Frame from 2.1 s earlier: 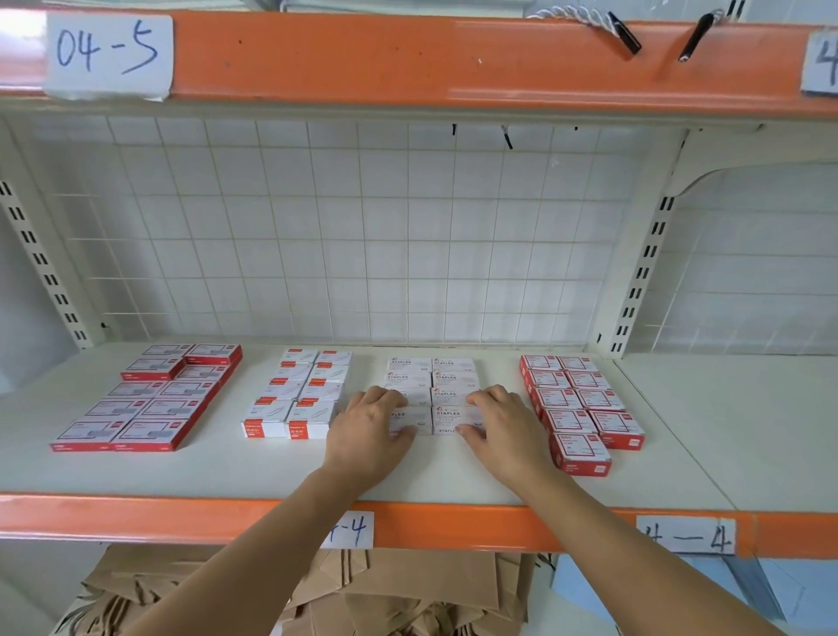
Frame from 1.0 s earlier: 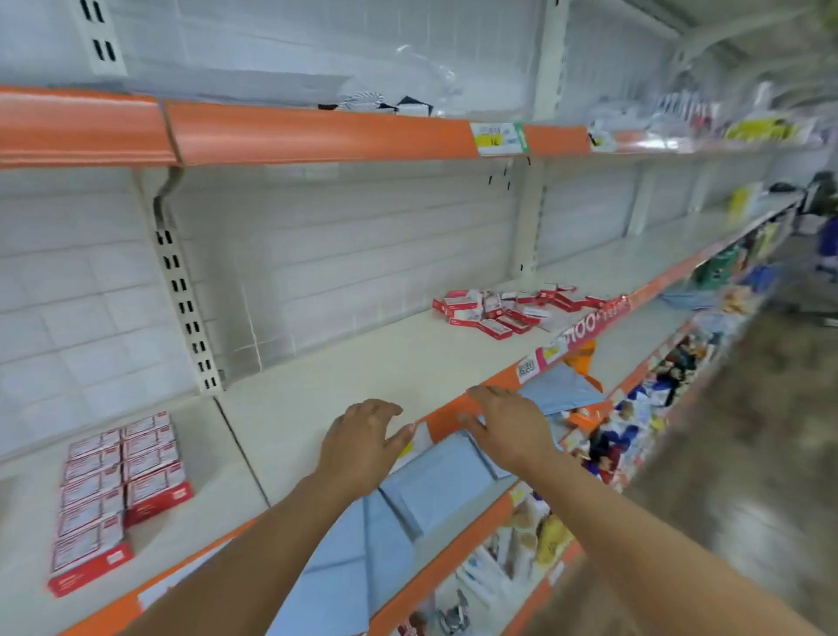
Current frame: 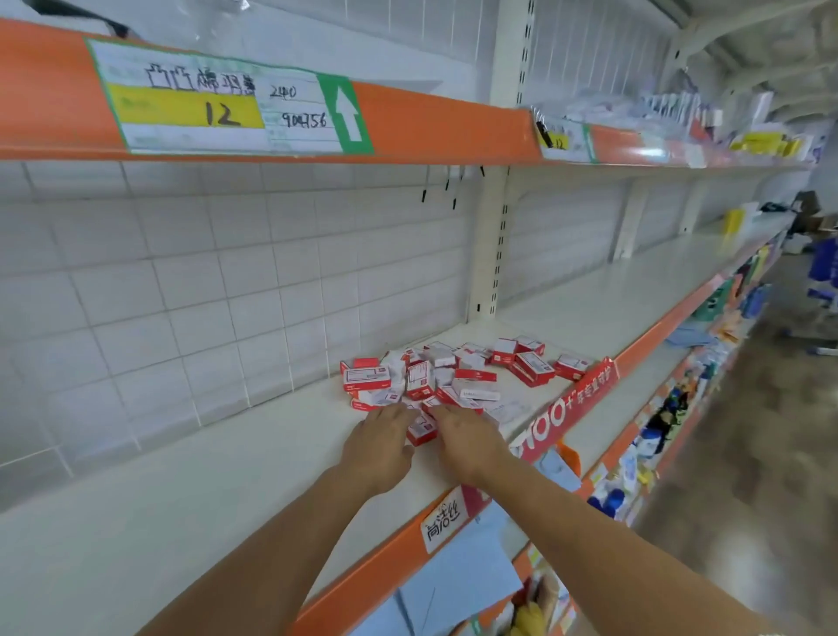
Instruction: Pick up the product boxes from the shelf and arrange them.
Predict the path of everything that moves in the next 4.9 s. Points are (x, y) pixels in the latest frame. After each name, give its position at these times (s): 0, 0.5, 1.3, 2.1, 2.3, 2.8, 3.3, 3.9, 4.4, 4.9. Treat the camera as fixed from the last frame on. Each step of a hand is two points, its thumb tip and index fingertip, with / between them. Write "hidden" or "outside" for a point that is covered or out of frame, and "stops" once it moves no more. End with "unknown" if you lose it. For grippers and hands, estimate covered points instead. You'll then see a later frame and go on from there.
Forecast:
flat red and white staple box: (420, 428) (426, 423) (351, 451) outside hidden hidden hidden hidden hidden hidden
flat red and white staple box: (435, 408) (439, 405) (391, 430) outside outside hidden hidden hidden hidden hidden
left hand: (413, 440)/(418, 401) (428, 431)/(429, 397) (354, 453)/(348, 423) outside unknown
right hand: (441, 426)/(431, 410) (449, 407)/(453, 403) (409, 428)/(382, 404) outside outside unknown

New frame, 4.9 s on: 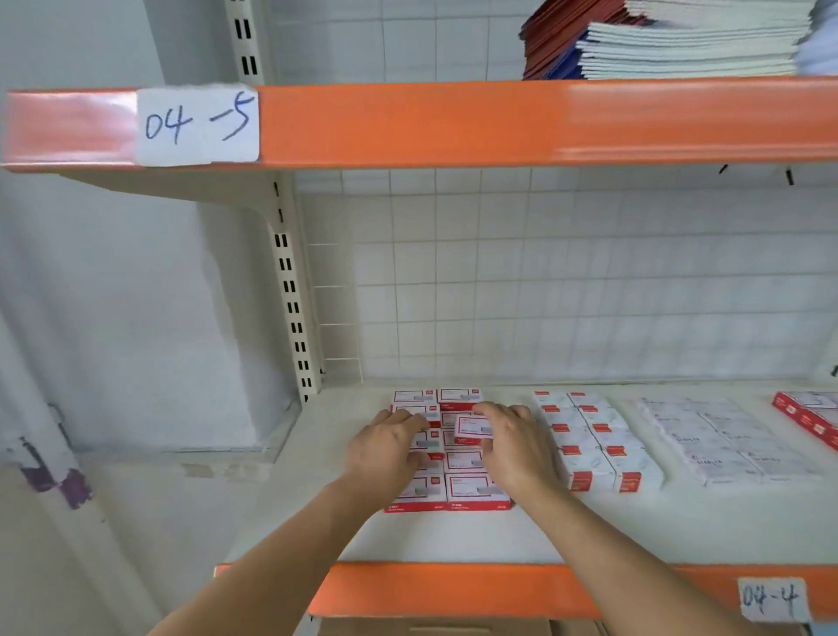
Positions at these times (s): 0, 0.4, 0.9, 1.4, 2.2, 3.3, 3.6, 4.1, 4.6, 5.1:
flat red and white staple box: (474, 426) (462, 419) (460, 414) stops
left hand: (427, 442)/(429, 410) (425, 441)/(430, 414) (426, 437)/(430, 409) (430, 442)/(395, 376) (431, 435)/(400, 386) outside outside outside outside outside
right hand: (485, 438)/(474, 396) (474, 419)/(461, 398) (471, 417)/(460, 395) (467, 414)/(469, 374) (461, 416)/(468, 376) outside outside outside outside outside

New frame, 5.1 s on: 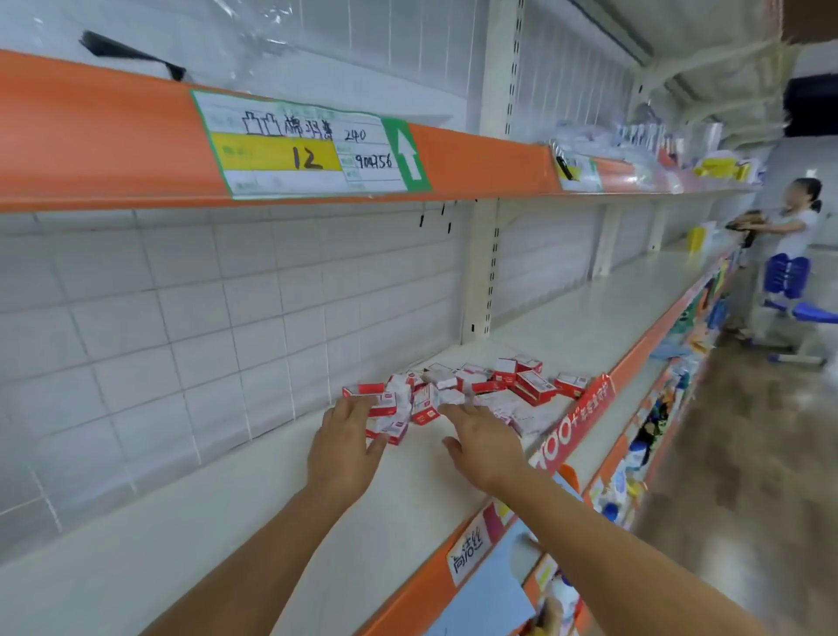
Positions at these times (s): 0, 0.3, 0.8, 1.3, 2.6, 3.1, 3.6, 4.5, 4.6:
flat red and white staple box: (367, 389) (367, 389) (369, 388) (370, 377) outside hidden hidden hidden hidden
left hand: (385, 429)/(374, 393) (383, 409)/(370, 385) (389, 407)/(376, 383) (383, 404)/(362, 381) unknown
right hand: (445, 431)/(438, 398) (417, 407)/(399, 378) (375, 393)/(350, 370) (379, 390)/(364, 369) outside unknown

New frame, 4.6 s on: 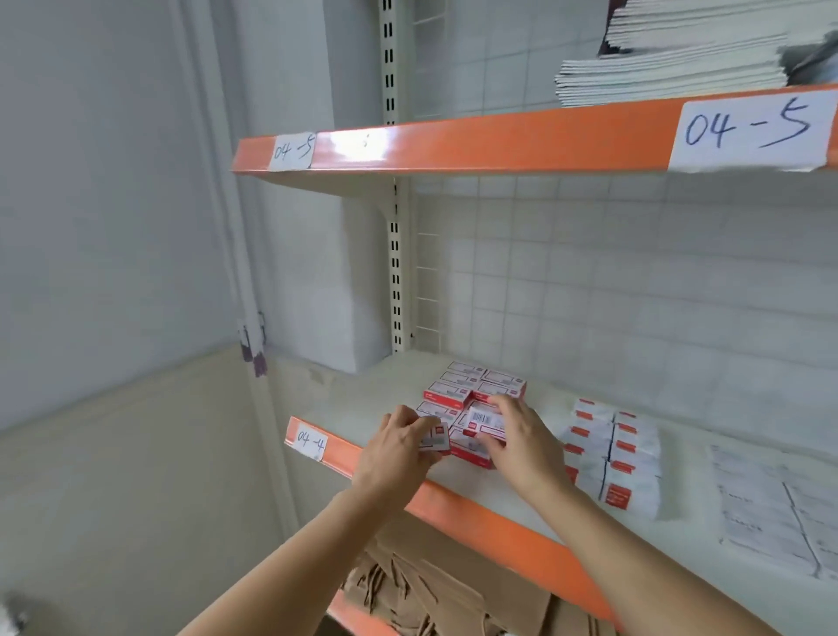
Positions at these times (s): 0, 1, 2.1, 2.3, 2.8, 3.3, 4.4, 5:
flat red and white staple box: (435, 438) (463, 422) (462, 422) (464, 421) (464, 423) (462, 421) (435, 406) (435, 406)
flat red and white staple box: (484, 422) (496, 417) (486, 420) (490, 421) (490, 435) (492, 408) (484, 403) (484, 403)
left hand: (440, 444)/(439, 408) (450, 417)/(462, 397) (451, 417)/(462, 397) (451, 416)/(462, 396) (451, 417)/(463, 397) (450, 414)/(463, 393) (473, 414)/(486, 395) (771, 621)/(786, 552)
right hand: (476, 428)/(487, 395) (514, 406)/(514, 399) (473, 415)/(486, 392) (469, 413)/(497, 402) (508, 433)/(480, 403) (487, 413)/(497, 387) (510, 426)/(524, 405) outside

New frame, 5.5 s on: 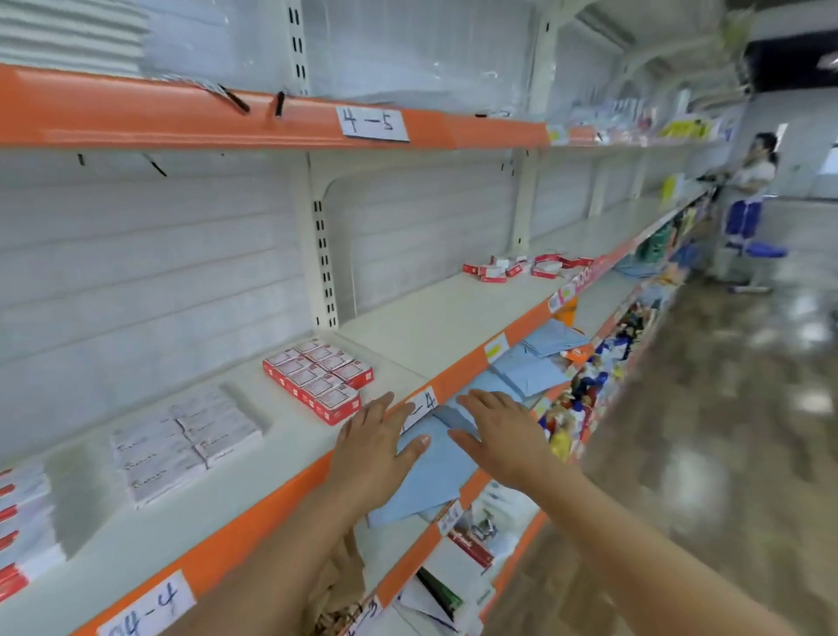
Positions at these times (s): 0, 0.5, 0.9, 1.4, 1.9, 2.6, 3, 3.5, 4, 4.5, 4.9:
small white box with orange patch: hidden hidden hidden (494, 272) (494, 272) (492, 273) (482, 285) (457, 337) (406, 459) (215, 568) outside
small white box with orange patch: hidden hidden hidden (507, 257) (507, 257) (492, 271) (483, 279) (450, 322) (378, 408) (206, 497) (63, 568)
left hand: (424, 430)/(413, 392) (494, 336)/(488, 317) (527, 304)/(519, 290) (520, 285)/(507, 272) (492, 278)/(487, 256) (498, 276)/(488, 267) (487, 287)/(475, 278) (462, 337)/(441, 326) (415, 450)/(376, 443) (234, 548)/(174, 542) outside
right hand: (448, 424)/(454, 391) (515, 346)/(520, 328) (552, 305)/(552, 289) (547, 284)/(542, 272) (513, 263)/(508, 254) (496, 264)/(487, 254) (490, 279)/(472, 264) (458, 317)/(436, 306) (390, 400)/(357, 388) (221, 481)/(166, 473) (86, 555)/(13, 543)

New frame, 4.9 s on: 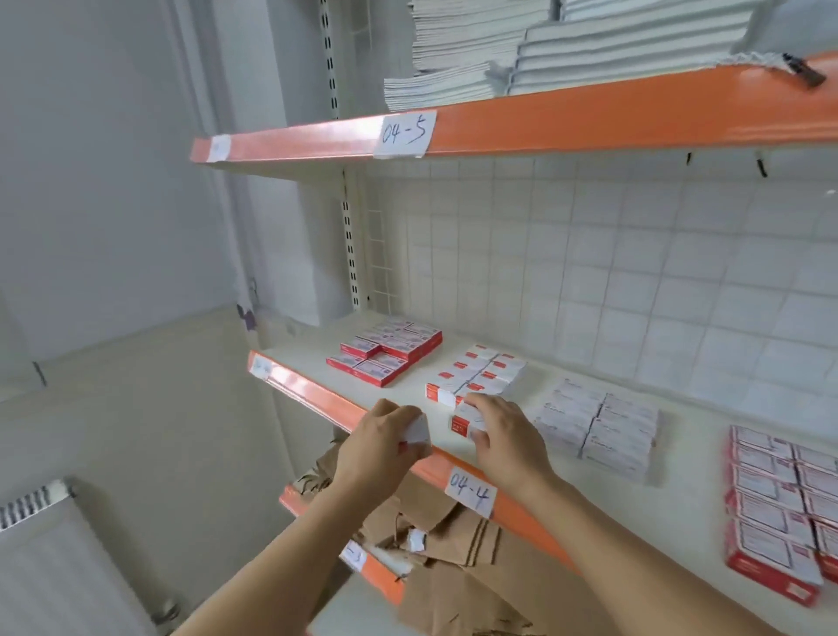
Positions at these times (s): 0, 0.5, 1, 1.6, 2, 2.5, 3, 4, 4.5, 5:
small white box with orange patch: (416, 430) (425, 402) (417, 406) (421, 402) (422, 400) (413, 398) hidden hidden hidden hidden
left hand: (432, 440)/(423, 404) (435, 414)/(440, 382) (419, 413)/(432, 390) (429, 405)/(441, 387) (431, 405)/(442, 382) (500, 430)/(517, 403) outside unknown
right hand: (475, 426)/(463, 389) (472, 428)/(461, 396) (463, 426)/(460, 395) (466, 419)/(480, 392) (460, 417)/(480, 392) (542, 440)/(579, 421) outside unknown

